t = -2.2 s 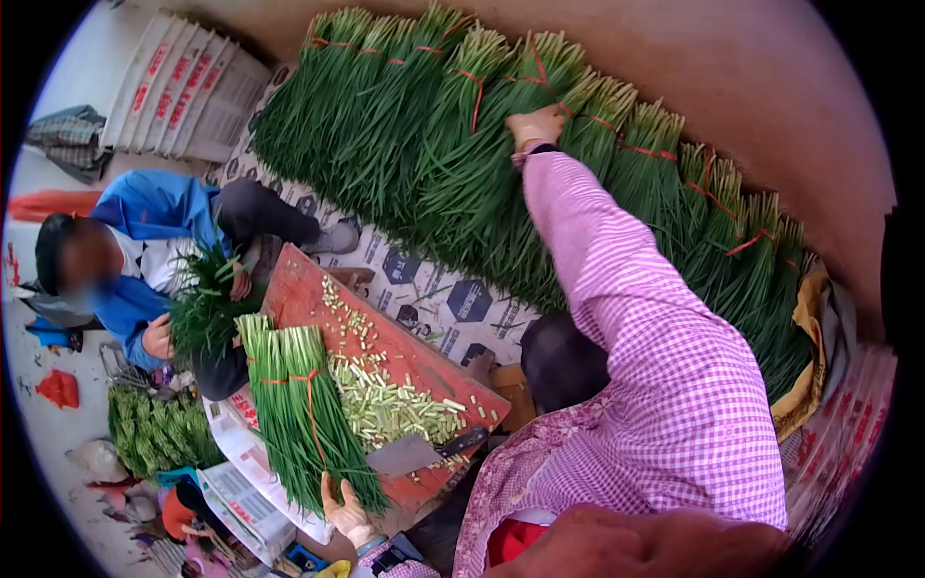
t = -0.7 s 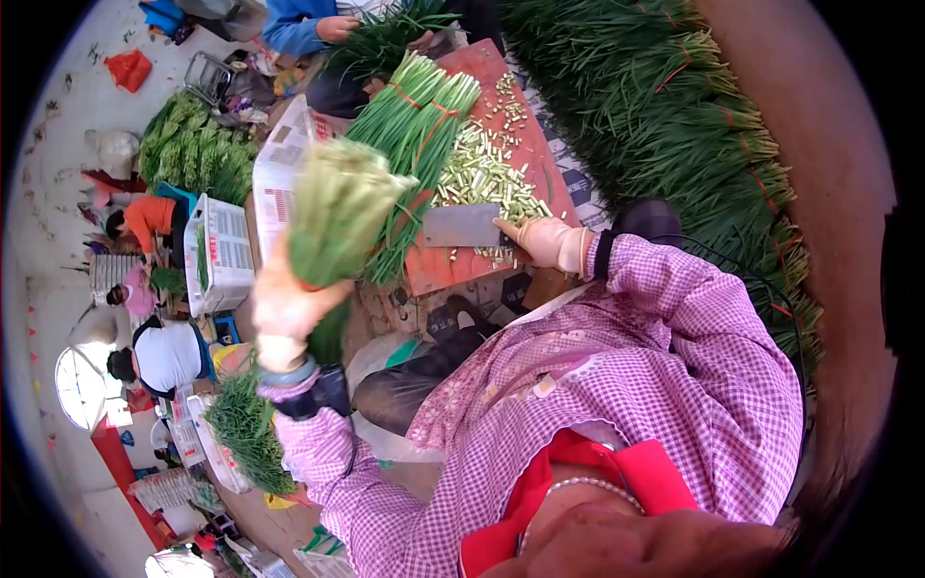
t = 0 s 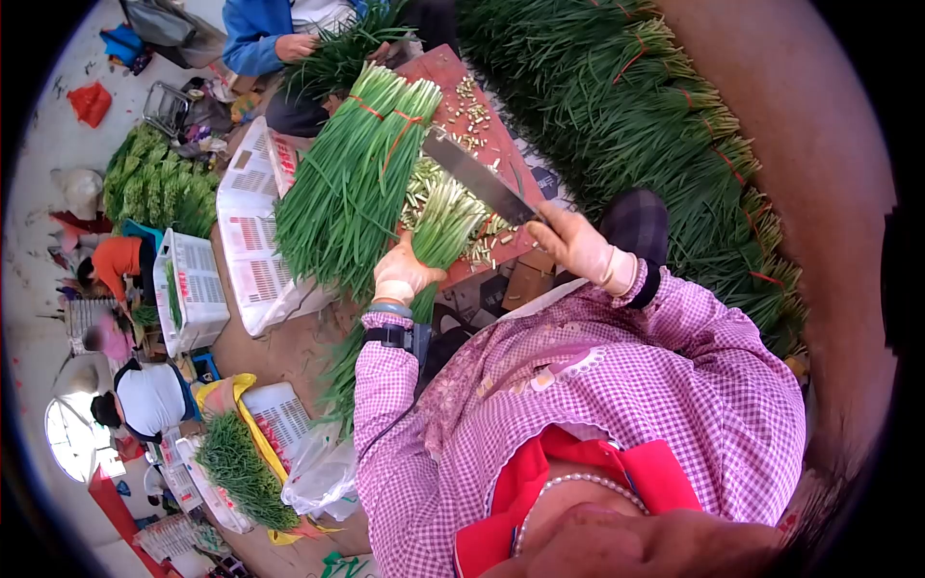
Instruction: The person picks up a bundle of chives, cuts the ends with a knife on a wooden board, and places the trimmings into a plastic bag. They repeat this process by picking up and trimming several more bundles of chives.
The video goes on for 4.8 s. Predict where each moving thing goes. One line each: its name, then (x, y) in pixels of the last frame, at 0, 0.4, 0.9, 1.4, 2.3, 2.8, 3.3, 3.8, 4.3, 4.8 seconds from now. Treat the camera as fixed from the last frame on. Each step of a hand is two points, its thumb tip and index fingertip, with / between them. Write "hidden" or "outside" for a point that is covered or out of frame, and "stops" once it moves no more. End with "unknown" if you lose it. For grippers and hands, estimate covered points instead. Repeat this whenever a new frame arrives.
chive bundle with red tie: (419, 275) (410, 279) (399, 284) (397, 291) (397, 288) (398, 289) (398, 289) (400, 289) (410, 286) (362, 302)
cleaver with black handle: (481, 181) (470, 203) (468, 188) (462, 196) (465, 192) (453, 189) (454, 190) (455, 199) (446, 207) (431, 230)
left hand: (441, 273)/(408, 230) (458, 257)/(406, 205) (468, 240)/(421, 199) (463, 235)/(429, 207) (463, 236)/(431, 209) (464, 232)/(436, 208) (464, 234)/(435, 209) (462, 236)/(433, 212) (443, 282)/(398, 244) (389, 289)/(332, 267)
right hand: (532, 227)/(533, 217) (515, 233)/(523, 228) (517, 224)/(524, 217) (507, 225)/(517, 217) (508, 220)/(515, 211) (492, 206)/(501, 209) (487, 210)/(499, 211) (488, 222)/(497, 222) (479, 230)/(482, 229) (461, 242)/(466, 229)

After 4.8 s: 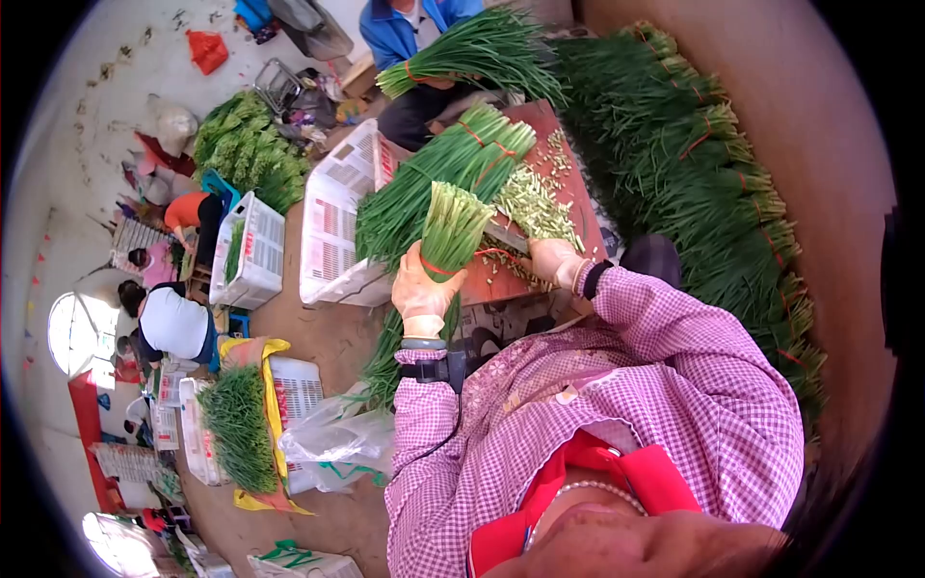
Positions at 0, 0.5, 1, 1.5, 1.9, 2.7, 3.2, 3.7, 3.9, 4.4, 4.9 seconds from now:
chive bundle with red tie: (437, 275) (439, 248) (439, 256) (442, 262) (435, 282) (453, 281) (455, 273) (451, 271) (453, 265) (467, 267) (474, 271)
cleaver with black handle: (507, 237) (499, 262) stops
left hand: (462, 270)/(420, 238) (471, 242)/(422, 214) (450, 234)/(412, 214) (414, 272)/(425, 234) (418, 265)/(423, 236) (447, 258)/(432, 234) (472, 254)/(429, 230) (474, 255)/(425, 230) (476, 247)/(422, 221) (487, 272)/(460, 235) (481, 270)/(457, 239)
right hand: (528, 256)/(535, 248) (461, 214)/(465, 203) (485, 265)/(487, 217) (474, 293)/(462, 231) (440, 245)/(428, 229) (427, 235)/(417, 218) (419, 210)/(411, 190) (474, 179)/(491, 208) (469, 259)/(462, 188) (454, 237)/(454, 183) (452, 209)/(459, 195)

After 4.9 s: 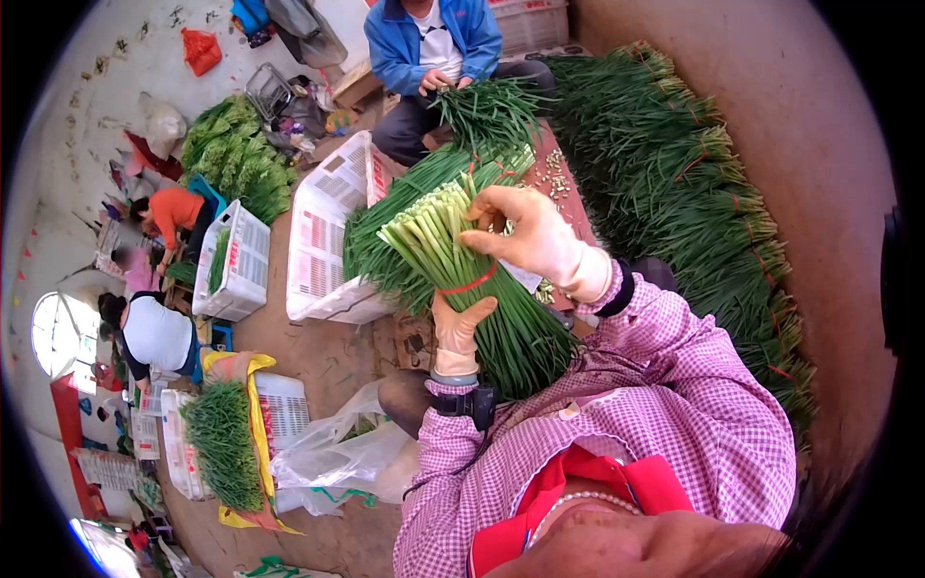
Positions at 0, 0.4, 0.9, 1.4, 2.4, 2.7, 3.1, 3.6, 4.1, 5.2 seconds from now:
chive bundle with red tie: (484, 296) (486, 295) (489, 297) (490, 297) (484, 284) (481, 284) (464, 288) (471, 294) (469, 298) (488, 290)
left hand: (493, 296)/(465, 263) (496, 297)/(475, 262) (499, 298)/(479, 264) (500, 299)/(481, 266) (501, 288)/(467, 251) (506, 289)/(458, 246) (477, 300)/(445, 271) (498, 312)/(450, 272) (499, 300)/(454, 271) (508, 299)/(461, 269)
right hand: (473, 234)/(479, 219) (469, 235)/(465, 191) (474, 228)/(467, 194) (485, 216)/(490, 206) (491, 219)/(489, 221) (525, 152)/(518, 151) (672, 62)/(647, 52) (498, 186)/(502, 198) (476, 262)/(480, 247) (478, 252)/(473, 223)

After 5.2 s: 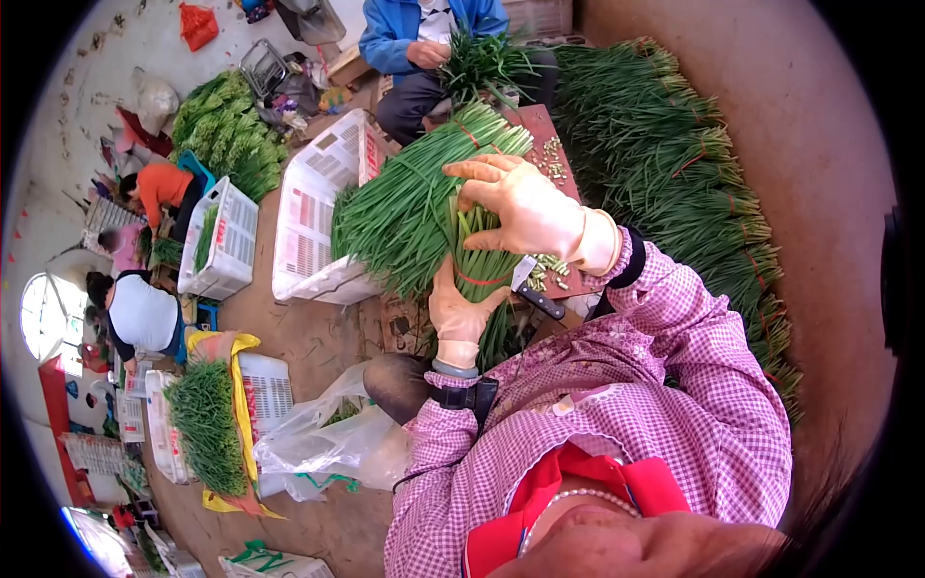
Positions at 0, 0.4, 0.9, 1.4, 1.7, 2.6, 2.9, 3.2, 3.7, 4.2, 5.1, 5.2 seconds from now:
chive bundle with red tie: (481, 275) (486, 275) (484, 274) (485, 275) (485, 270) (463, 265) (455, 265) (461, 263) (463, 259) (457, 263) (384, 293) (367, 290)
left hand: (501, 285)/(454, 252) (508, 290)/(456, 248) (506, 291)/(456, 248) (505, 292)/(457, 249) (502, 292)/(454, 247) (483, 280)/(434, 248) (481, 277)/(426, 245) (487, 278)/(432, 245) (487, 274)/(434, 240) (484, 277)/(430, 245) (351, 278)/(330, 263) (335, 281)/(309, 263)
right hand: (475, 236)/(472, 205) (484, 184)/(493, 177) (504, 223)/(473, 194) (512, 214)/(509, 209) (532, 246)/(512, 230) (619, 70)/(618, 57) (488, 230)/(481, 196) (462, 221)/(478, 201) (508, 126)/(512, 124) (479, 208)/(466, 180) (501, 256)/(493, 247) (491, 290)/(475, 273)

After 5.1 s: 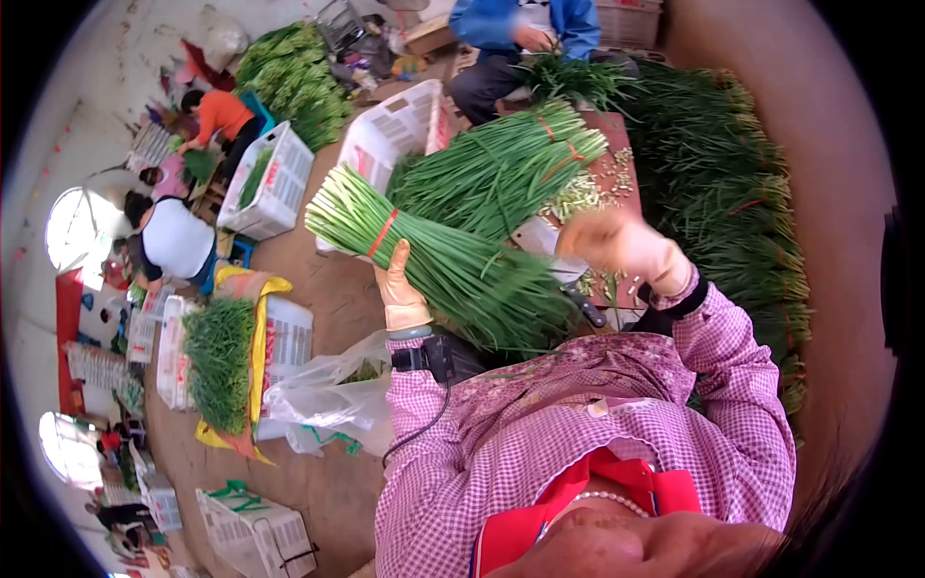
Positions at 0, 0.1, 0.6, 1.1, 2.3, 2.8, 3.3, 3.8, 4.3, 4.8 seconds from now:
chive bundle with red tie: (441, 263) (427, 255) (504, 227) (507, 230) (499, 217) (505, 221) (439, 214) (327, 194) (473, 122) (476, 157)
left hand: (412, 241)/(391, 222) (397, 240)/(371, 217) (516, 268)/(443, 192) (550, 248)/(504, 203) (534, 229)/(473, 188) (545, 229)/(484, 185) (420, 184)/(425, 178) (344, 150)/(309, 139) (516, 117)/(503, 70) (539, 156)/(525, 118)
right hand: (572, 250)/(565, 240) (552, 281)/(539, 262) (519, 211)/(514, 134) (613, 110)/(598, 82) (565, 185)/(561, 162) (535, 165)/(548, 160) (550, 261)/(532, 207) (598, 250)/(594, 246) (626, 245)/(620, 233) (746, 294)/(758, 292)

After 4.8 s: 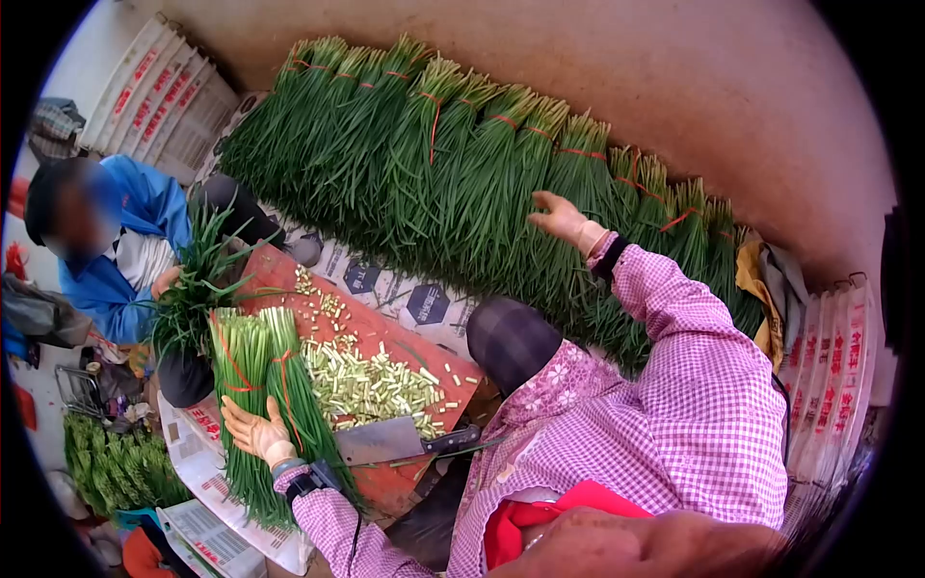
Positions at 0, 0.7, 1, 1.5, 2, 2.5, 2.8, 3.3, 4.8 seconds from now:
chive bundle with red tie: (483, 176) (483, 176) (483, 176) (483, 174) (486, 175) (490, 180) (506, 139) (291, 366) (385, 465)
left hand: (268, 394)/(223, 394) (284, 436)/(239, 426) (265, 432)/(222, 427) (287, 445)/(239, 443) (288, 470)/(245, 473) (301, 505)/(258, 513) (296, 499)/(247, 508) (344, 509)/(240, 459) (413, 482)/(339, 456)
right hand: (530, 215)/(535, 189) (516, 134)/(542, 145) (535, 135)/(548, 132) (492, 132)/(517, 124) (495, 123)/(498, 118) (492, 134)/(500, 129) (511, 122)/(521, 98) (388, 473)/(283, 431) (451, 443)/(439, 425)

